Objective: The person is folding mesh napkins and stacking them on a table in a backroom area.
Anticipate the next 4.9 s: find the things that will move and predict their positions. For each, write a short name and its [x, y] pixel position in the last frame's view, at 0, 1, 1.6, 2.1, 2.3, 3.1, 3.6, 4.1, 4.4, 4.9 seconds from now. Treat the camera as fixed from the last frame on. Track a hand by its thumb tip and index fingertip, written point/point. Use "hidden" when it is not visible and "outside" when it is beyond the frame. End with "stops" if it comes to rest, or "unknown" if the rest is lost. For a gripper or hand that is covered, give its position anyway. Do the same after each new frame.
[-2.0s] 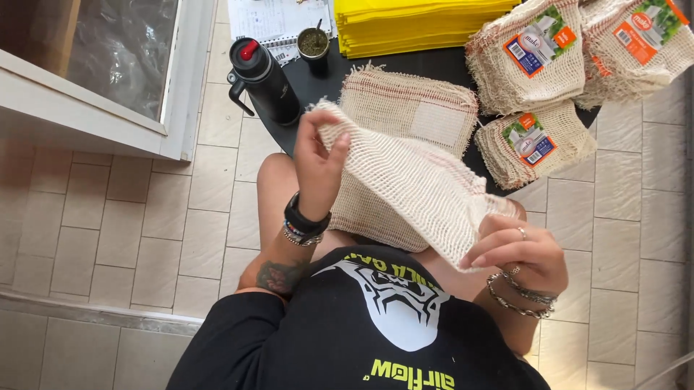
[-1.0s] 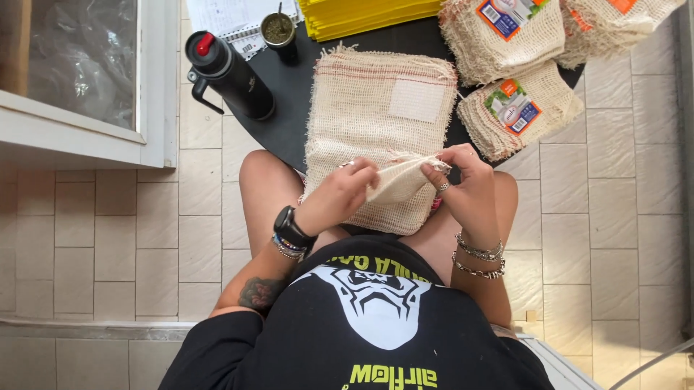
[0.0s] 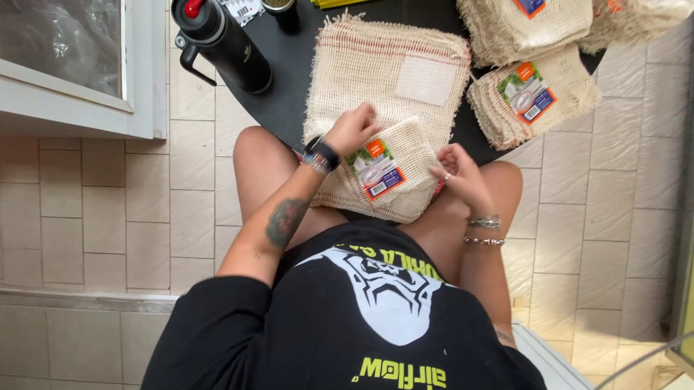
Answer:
cream mesh napkin with label: [393, 165] [526, 112] [539, 101] [537, 92] stops
cream mesh napkin with label: [382, 97] [382, 97] [382, 97] [382, 97] [382, 97] [381, 113] [378, 113] [370, 121] [364, 150] [375, 148]
left hand: [383, 131]/[377, 117] [483, 134]/[486, 107] [519, 121]/[504, 84] [513, 116]/[498, 80] [430, 153]/[431, 138] [311, 197]/[314, 194] [321, 188]/[314, 186] [304, 164]/[307, 162] [296, 188]/[300, 186] [326, 94]/[324, 90]
right hand: [428, 169]/[436, 157] [576, 118]/[589, 70] [608, 92]/[588, 61] [584, 87]/[607, 47] [474, 142]/[480, 137] [406, 225]/[405, 215] [388, 223]/[395, 202] [446, 192]/[437, 184] [446, 226]/[437, 220] [458, 131]/[456, 141]

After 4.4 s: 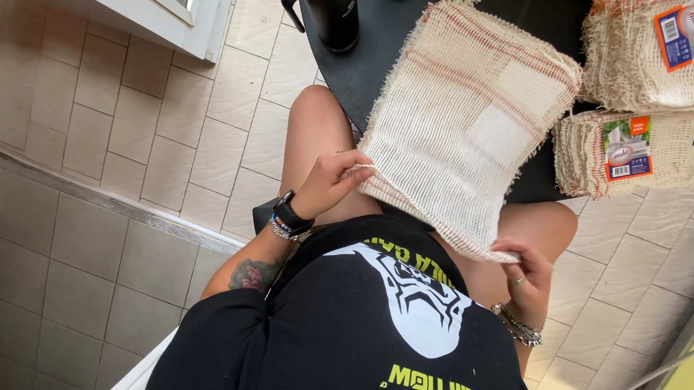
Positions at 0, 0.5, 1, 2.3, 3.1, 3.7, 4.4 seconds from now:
cream mesh napkin with label: [455, 157] [444, 151] [453, 137] [449, 140] [448, 133] stops
black thermos with red spout: [334, 19] [334, 19] [334, 19] [334, 19] outside stops
left hand: [371, 173]/[374, 171] [424, 79]/[422, 73] [450, 57]/[448, 31] [406, 69]/[405, 77] outside [287, 4]/[304, 3] outside
right hand: [502, 257]/[494, 248] [538, 160]/[531, 170] [541, 134]/[555, 136] [468, 145]/[485, 124] [467, 140]/[485, 118] stops

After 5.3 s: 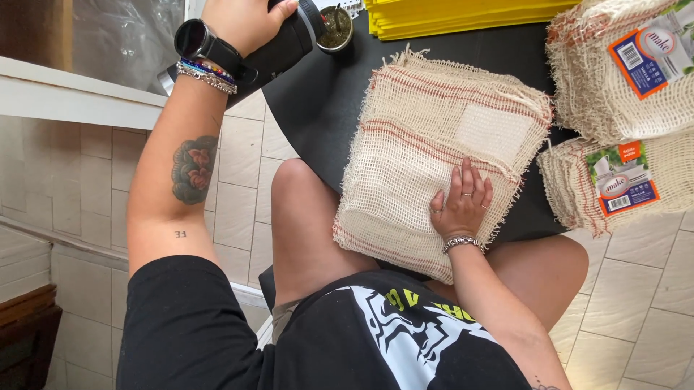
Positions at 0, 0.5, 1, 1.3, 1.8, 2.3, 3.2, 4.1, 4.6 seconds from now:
black thermos with red spout: [266, 67] [263, 56] [264, 56] [265, 57] [266, 61] [271, 71] [271, 71] [279, 83] [279, 83]
right hand: [439, 193]/[455, 168] [439, 193]/[455, 169] [439, 193]/[455, 169] [440, 193]/[455, 169] [440, 193]/[456, 169] [440, 193]/[456, 169] [442, 193]/[458, 169] [447, 194]/[461, 171] [461, 245]/[472, 238]

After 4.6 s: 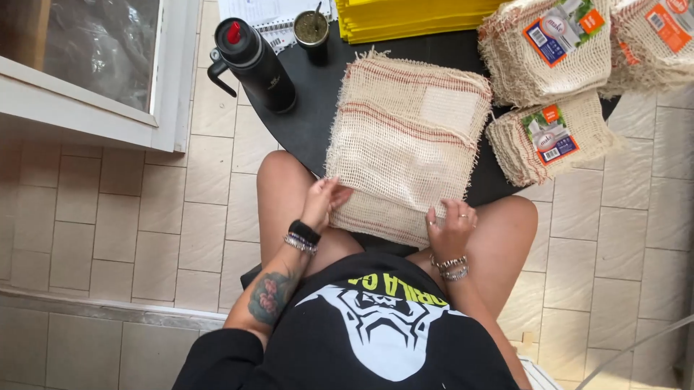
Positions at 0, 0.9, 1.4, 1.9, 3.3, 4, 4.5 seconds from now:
cream mesh napkin with label: [399, 163] [395, 181] [402, 180] [390, 164] [393, 179] [404, 165] [395, 177]
left hand: [339, 175]/[340, 180] [339, 205]/[338, 170] [346, 185]/[348, 147] [337, 229]/[331, 194] [359, 156]/[358, 142] [360, 184]/[357, 173] [362, 193]/[347, 182]
right hand: [430, 207]/[439, 198] [414, 223]/[414, 203] [458, 179]/[469, 171] [377, 232]/[386, 209] [428, 160]/[441, 151] [445, 199]/[460, 188] [427, 200]/[442, 198]

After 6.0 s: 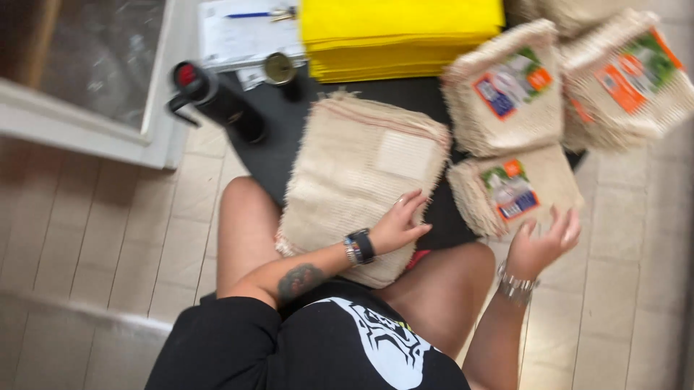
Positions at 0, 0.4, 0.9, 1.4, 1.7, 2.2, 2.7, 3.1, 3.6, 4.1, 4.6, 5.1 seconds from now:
cream mesh napkin with label: [363, 184] [346, 190] [338, 194] [319, 210] [318, 220] [318, 237] [327, 244] [348, 220] [350, 216] [339, 244] [375, 231] [358, 199]
left hand: [427, 227]/[425, 198] [296, 242]/[289, 240] [296, 242]/[289, 244] [271, 255]/[278, 225] [260, 240]/[258, 238] [241, 260]/[250, 256] [273, 251]/[279, 253] [302, 166]/[308, 162] [335, 175]/[329, 167] [290, 221]/[271, 210] [315, 248]/[297, 251] [305, 262]/[308, 240]
right hand: [533, 225]/[551, 206] [378, 264]/[391, 266] [391, 269]/[400, 276] [391, 282]/[391, 268] [398, 284]/[396, 276] [412, 312]/[407, 305] [408, 298]/[412, 293] [423, 198]/[420, 201] [408, 200]/[417, 196] [412, 250]/[423, 243] [429, 181]/[420, 162] [375, 259]/[387, 260]

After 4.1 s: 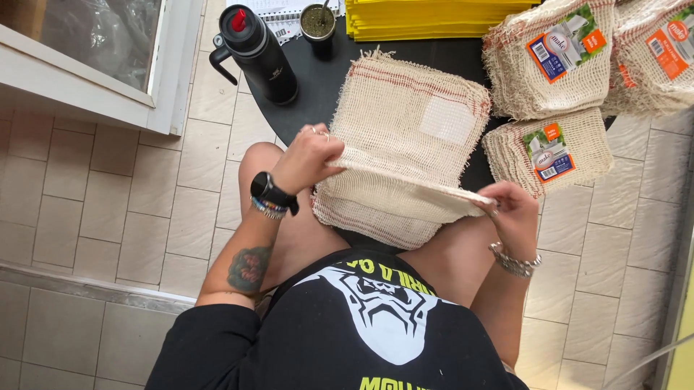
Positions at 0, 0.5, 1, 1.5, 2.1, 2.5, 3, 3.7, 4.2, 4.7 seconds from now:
cream mesh napkin with label: [401, 195] [443, 177] [402, 155] [400, 185] [397, 166] [396, 169] [392, 186] [512, 199] [563, 156] [563, 156]
cream mesh napkin with label: [403, 128] [403, 128] [403, 128] [403, 128] [403, 128] [403, 128] [403, 128] [403, 128] [403, 128] [438, 149]
left hand: [345, 174]/[329, 162] [374, 200]/[354, 204] [347, 219]/[352, 197] [347, 230]/[352, 229] [364, 140]/[360, 138] [367, 155]/[360, 142] [353, 200]/[347, 190] [479, 213]/[495, 174] [558, 230]/[561, 227] unknown
right hand: [471, 201]/[482, 195] [504, 128]/[500, 107] [414, 217]/[424, 218] [436, 256]/[440, 238] [432, 147]/[442, 140] [435, 155]/[444, 148] [433, 204]/[443, 208] [564, 221]/[564, 191] [568, 184]/[575, 171] [411, 250]/[412, 239]

